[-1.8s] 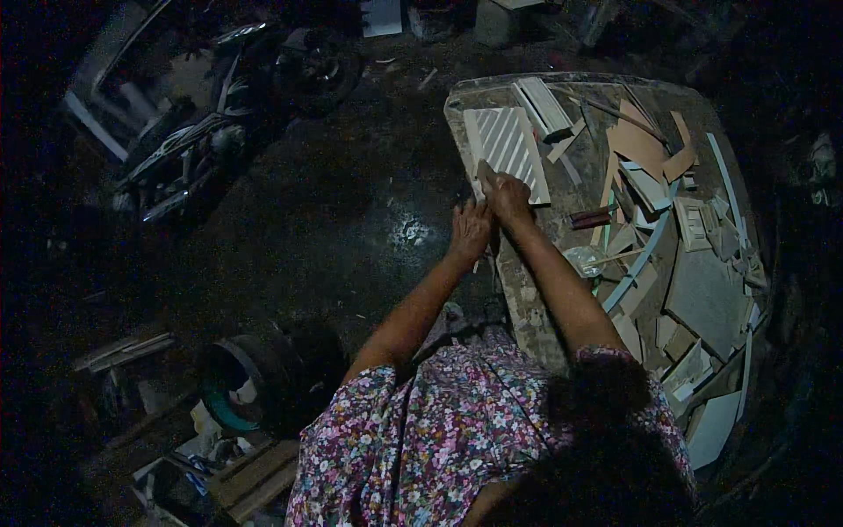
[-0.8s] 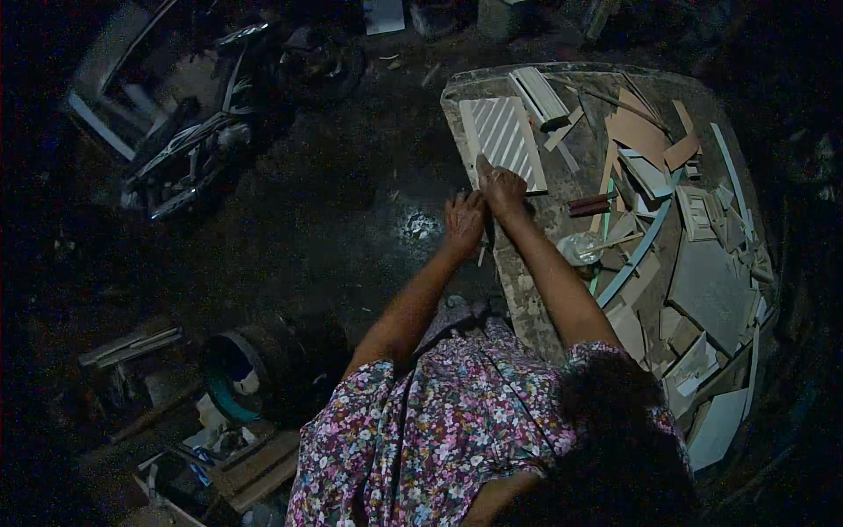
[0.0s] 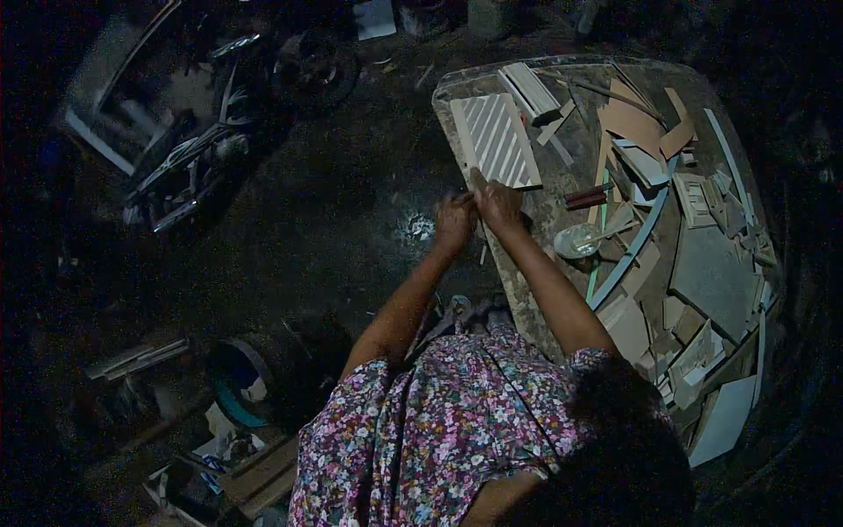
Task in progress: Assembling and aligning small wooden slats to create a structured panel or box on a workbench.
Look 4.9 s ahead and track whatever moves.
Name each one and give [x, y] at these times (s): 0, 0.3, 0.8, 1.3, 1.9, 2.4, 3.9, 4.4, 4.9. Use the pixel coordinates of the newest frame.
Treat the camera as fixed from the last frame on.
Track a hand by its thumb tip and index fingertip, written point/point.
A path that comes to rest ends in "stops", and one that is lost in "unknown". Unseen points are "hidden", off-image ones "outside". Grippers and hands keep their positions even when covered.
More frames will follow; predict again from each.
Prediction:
diagonally slatted wooden panel: [495, 141] [495, 141] [499, 144] [495, 160] [487, 158] [473, 157] [456, 148] [456, 147] [473, 151]
brown sandpaper piece: [478, 180] [497, 206] [528, 192] [529, 214] [529, 242] [529, 242] [529, 242] [529, 242] hidden
flat pale wooden strip: [556, 123] [556, 123] [556, 123] [556, 123] [556, 123] [556, 123] [547, 118] [535, 162] [520, 188]
left hand: [471, 213]/[473, 204] [467, 211]/[470, 202] [486, 198]/[490, 180] [473, 127]/[467, 104] [454, 153]/[440, 132] [507, 181]/[508, 162] [520, 141]/[512, 140] [500, 167]/[502, 163] [499, 199]/[500, 195]
right hand: [481, 185]/[486, 175] [492, 211]/[499, 189] [528, 219]/[549, 203] [517, 197]/[541, 198] [561, 181]/[564, 181] [561, 172]/[562, 175] [540, 143]/[545, 143] [519, 182]/[524, 181] [503, 212]/[510, 212]

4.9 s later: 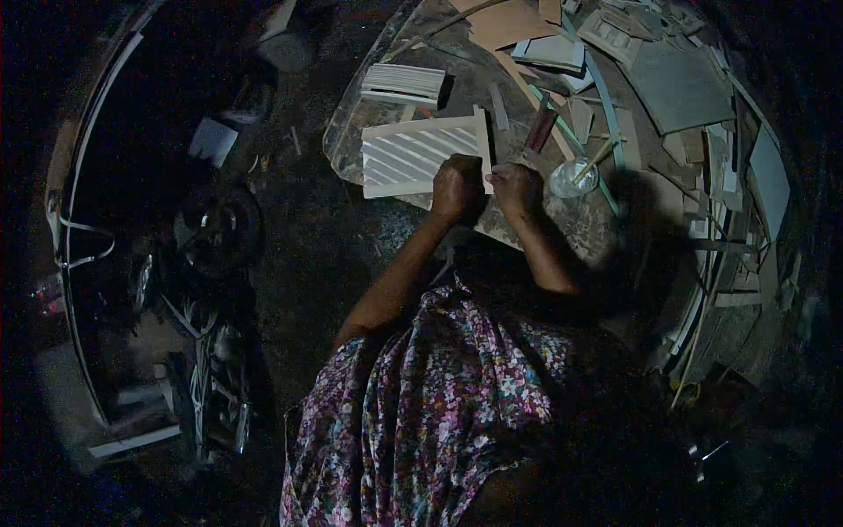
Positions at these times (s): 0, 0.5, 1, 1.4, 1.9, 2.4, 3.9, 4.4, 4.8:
diagonally slatted wooden panel: [421, 157] [423, 156] [426, 155] [426, 157] [425, 158] [426, 159] [403, 171] stops
flat pale wooden strip: [483, 149] [484, 146] [485, 144] [485, 146] [483, 144] [484, 146] [457, 127] [467, 123] [465, 122]
left hand: [474, 177]/[471, 173] [479, 188]/[479, 179] [479, 188]/[479, 171] [479, 189]/[483, 173] [479, 189]/[483, 173] [479, 189]/[483, 173] [470, 142]/[459, 135] [468, 139]/[455, 134] [468, 128]/[458, 134]
right hand: [489, 179]/[493, 174] [495, 179]/[498, 173] [500, 188]/[497, 172] [497, 193]/[493, 171] [494, 192]/[492, 171] [494, 191]/[492, 172] [482, 201]/[485, 194] stops

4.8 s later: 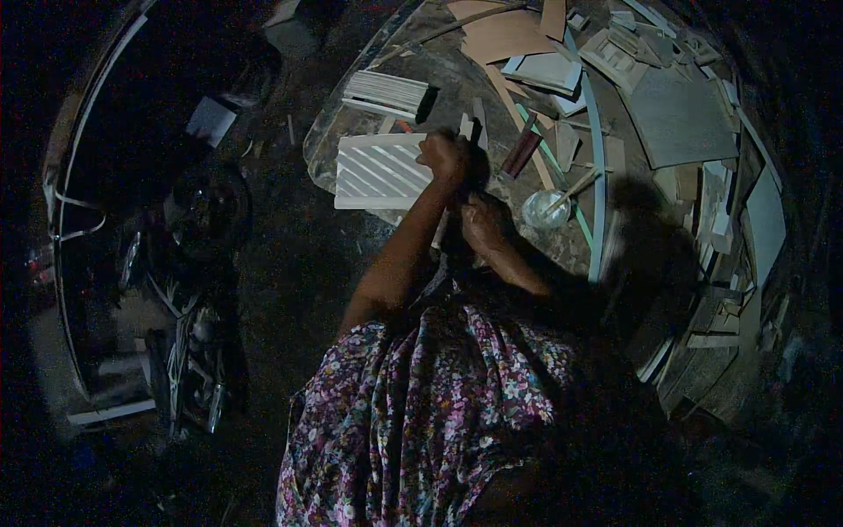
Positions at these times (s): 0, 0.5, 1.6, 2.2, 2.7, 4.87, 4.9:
diagonally slatted wooden panel: [396, 171] [409, 161] [391, 196] [394, 193] stops
flat pale wooden strip: [466, 130] [470, 123] [386, 131] [395, 128] [400, 122] [371, 189] [373, 189]
stack of pale wooden slats: [386, 95] [386, 95] [386, 95] [386, 95] [386, 95] [359, 156] [359, 157]
long blade tool with red-orange end: [404, 126] [404, 126] [407, 128] [424, 125] [438, 124] [421, 118] [421, 119]
left hand: [465, 138]/[454, 142] [459, 131]/[453, 137] [387, 156]/[384, 164] [387, 151]/[383, 155] [390, 141]/[386, 144] [363, 198]/[362, 202] [362, 196]/[361, 201]
right hand: [466, 210]/[469, 206] [465, 208]/[469, 200] [413, 127]/[431, 137] [405, 119]/[434, 126] [436, 126]/[438, 120] [429, 135]/[440, 142] [429, 136]/[441, 144]

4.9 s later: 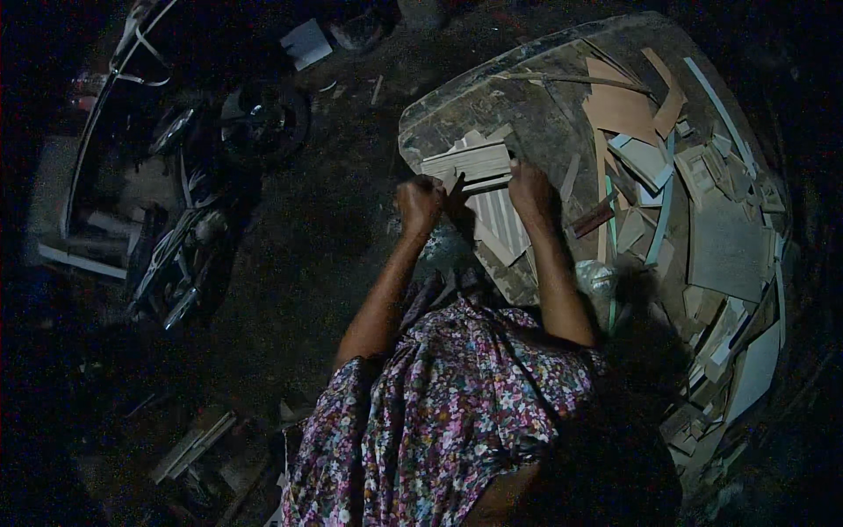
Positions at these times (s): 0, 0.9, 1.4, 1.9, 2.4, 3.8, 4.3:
flat pale wooden strip: [448, 184] hidden hidden hidden hidden [470, 138] [478, 137]
stack of pale wooden slats: [468, 169] [453, 171] [456, 168] [453, 168] [451, 165] [429, 171] [438, 169]
long blade tool with red-orange end: [516, 148] [522, 143] [524, 145] [519, 124] [518, 137] [495, 163] [496, 156]
left hand: [436, 186]/[432, 189] [491, 144]/[486, 143] [493, 147]/[484, 145] [484, 145]/[482, 144] [487, 150]/[478, 149] [479, 160]/[479, 157] [485, 165]/[486, 158]
right hand: [516, 166]/[521, 176] [528, 178]/[523, 167] [518, 171]/[518, 169] [517, 150]/[516, 146] [518, 171]/[521, 157] [501, 196]/[505, 165] [499, 194]/[506, 168]

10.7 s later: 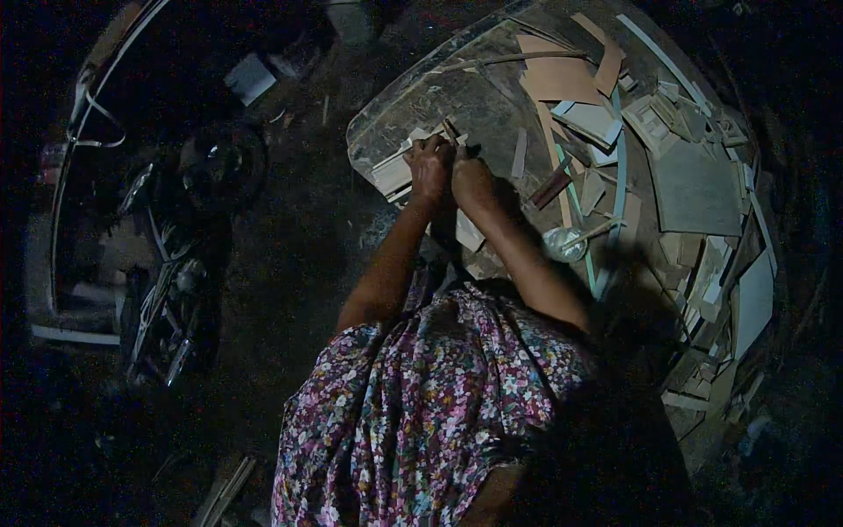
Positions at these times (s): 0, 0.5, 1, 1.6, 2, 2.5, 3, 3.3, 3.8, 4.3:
left hand: [450, 156]/[446, 148] [446, 170]/[441, 149] [452, 174]/[448, 150] [448, 160]/[446, 145] [449, 162]/[446, 146] [450, 159]/[448, 146] [454, 157]/[450, 146] [449, 159]/[445, 148] [452, 155]/[445, 146] [445, 158]/[443, 146]

